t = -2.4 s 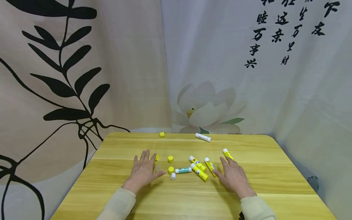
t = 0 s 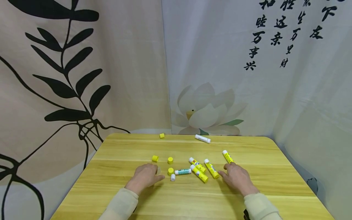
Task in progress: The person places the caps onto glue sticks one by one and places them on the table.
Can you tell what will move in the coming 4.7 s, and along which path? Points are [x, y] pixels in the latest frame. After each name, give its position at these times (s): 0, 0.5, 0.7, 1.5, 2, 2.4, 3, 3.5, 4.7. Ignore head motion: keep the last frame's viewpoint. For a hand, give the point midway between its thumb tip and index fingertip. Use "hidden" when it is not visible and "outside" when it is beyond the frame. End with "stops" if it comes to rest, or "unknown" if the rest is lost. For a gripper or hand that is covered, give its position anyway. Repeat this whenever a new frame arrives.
left hand: [158, 176] [156, 178] [156, 180] [156, 181] [156, 182] stops
right hand: [220, 171] [222, 170] [224, 169] [228, 166] [230, 165] stops

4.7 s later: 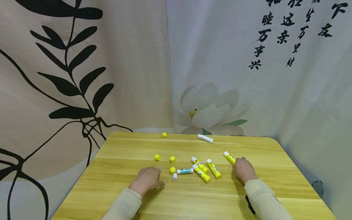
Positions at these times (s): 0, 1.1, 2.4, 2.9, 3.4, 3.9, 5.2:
yellow glue stick: [230, 159] [231, 160] [226, 164] [221, 165] [216, 167] [215, 169] [208, 174]
left hand: [158, 183] [159, 181] [156, 176] [155, 173] [154, 169] [153, 164] [154, 158]
right hand: [234, 166] [234, 165] [228, 168] [223, 169] [219, 172] [218, 173] [209, 178]

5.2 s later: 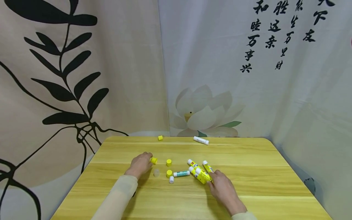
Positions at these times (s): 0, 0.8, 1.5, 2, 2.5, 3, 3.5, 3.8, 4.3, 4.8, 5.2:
yellow glue stick cap: [154, 161] [154, 161] [155, 161] [155, 161] [156, 159] [160, 157] [164, 158] [167, 158] [172, 160] [175, 162] [179, 164]
left hand: [150, 161] [151, 160] [151, 164] [151, 165] [154, 161] [158, 158] [162, 159] [164, 159] [170, 161] [174, 163] [177, 164]

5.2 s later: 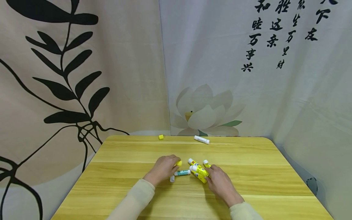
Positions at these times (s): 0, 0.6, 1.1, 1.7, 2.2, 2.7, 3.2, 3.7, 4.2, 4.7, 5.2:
yellow glue stick: [201, 172] [200, 171] [198, 172] [198, 172] [197, 173] [198, 173] [198, 173] [197, 174] [196, 174] [197, 169] [197, 166]
yellow glue stick cap: [179, 163] [183, 165] [186, 167] [187, 168] [188, 170] [188, 171] [188, 172] [189, 171] [188, 173] [189, 165] [190, 162]
left hand: [178, 164] [182, 166] [183, 168] [185, 169] [186, 170] [186, 172] [187, 172] [188, 172] [187, 173] [190, 164] [186, 163]
right hand: [203, 173] [201, 172] [200, 173] [199, 174] [199, 175] [199, 176] [199, 176] [197, 177] [196, 177] [197, 171] [197, 168]

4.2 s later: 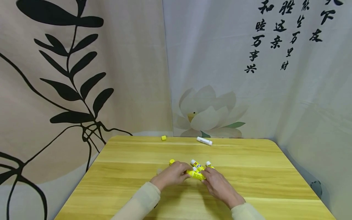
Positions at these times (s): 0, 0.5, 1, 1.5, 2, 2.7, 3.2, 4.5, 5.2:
yellow glue stick: [199, 175] [200, 170] [200, 166] [199, 171] [196, 169] [197, 168] [203, 165] [226, 166] [241, 168]
yellow glue stick cap: [191, 174] [192, 166] [193, 163] [192, 168] [189, 165] [189, 163] [196, 159] [222, 159] [238, 162]
left hand: [190, 174] [192, 165] [189, 164] [187, 168] [184, 166] [183, 166] [180, 163] [166, 164] [163, 166]
right hand: [199, 178] [200, 172] [200, 169] [198, 173] [194, 172] [197, 171] [204, 168] [227, 170] [241, 174]

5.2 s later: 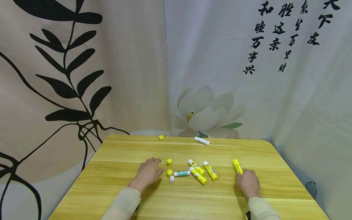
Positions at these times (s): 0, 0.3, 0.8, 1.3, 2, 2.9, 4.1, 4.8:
right hand: [238, 175] [240, 176] [239, 177] [239, 178] [238, 174] [232, 167] [217, 169] [213, 170]

